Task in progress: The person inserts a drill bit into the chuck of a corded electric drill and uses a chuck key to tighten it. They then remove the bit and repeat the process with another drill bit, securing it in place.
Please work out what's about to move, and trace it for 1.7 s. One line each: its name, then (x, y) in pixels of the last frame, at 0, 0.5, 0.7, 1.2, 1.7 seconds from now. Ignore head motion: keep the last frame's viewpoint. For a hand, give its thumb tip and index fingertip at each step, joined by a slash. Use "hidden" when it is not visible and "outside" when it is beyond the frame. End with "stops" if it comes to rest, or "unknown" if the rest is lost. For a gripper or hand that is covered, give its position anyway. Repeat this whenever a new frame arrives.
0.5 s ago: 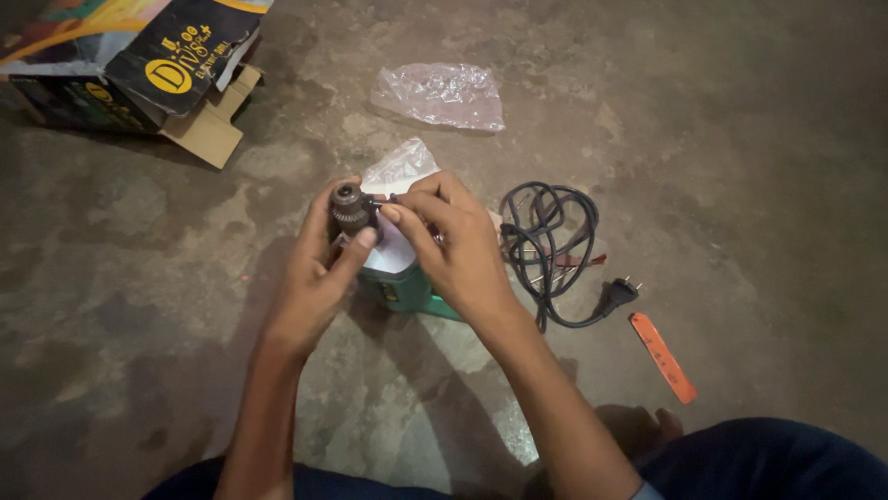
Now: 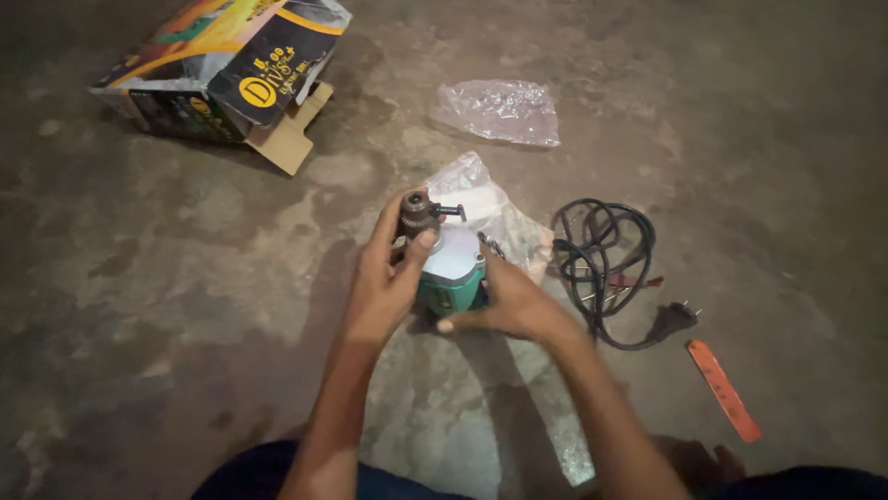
green corded electric drill: (450, 272) (438, 284) (432, 287) (426, 294) (430, 296)
black T-shaped chuck key: (451, 211) (416, 196) (407, 199) (397, 206) (408, 206)
left hand: (429, 233)/(417, 191) (403, 224)/(388, 200) (393, 224)/(381, 205) (385, 231)/(377, 213) (395, 234)/(377, 210)
right hand: (439, 328)/(455, 235) (438, 329)/(444, 273) (442, 327)/(447, 289) (458, 334)/(457, 280) (459, 280)/(469, 236)

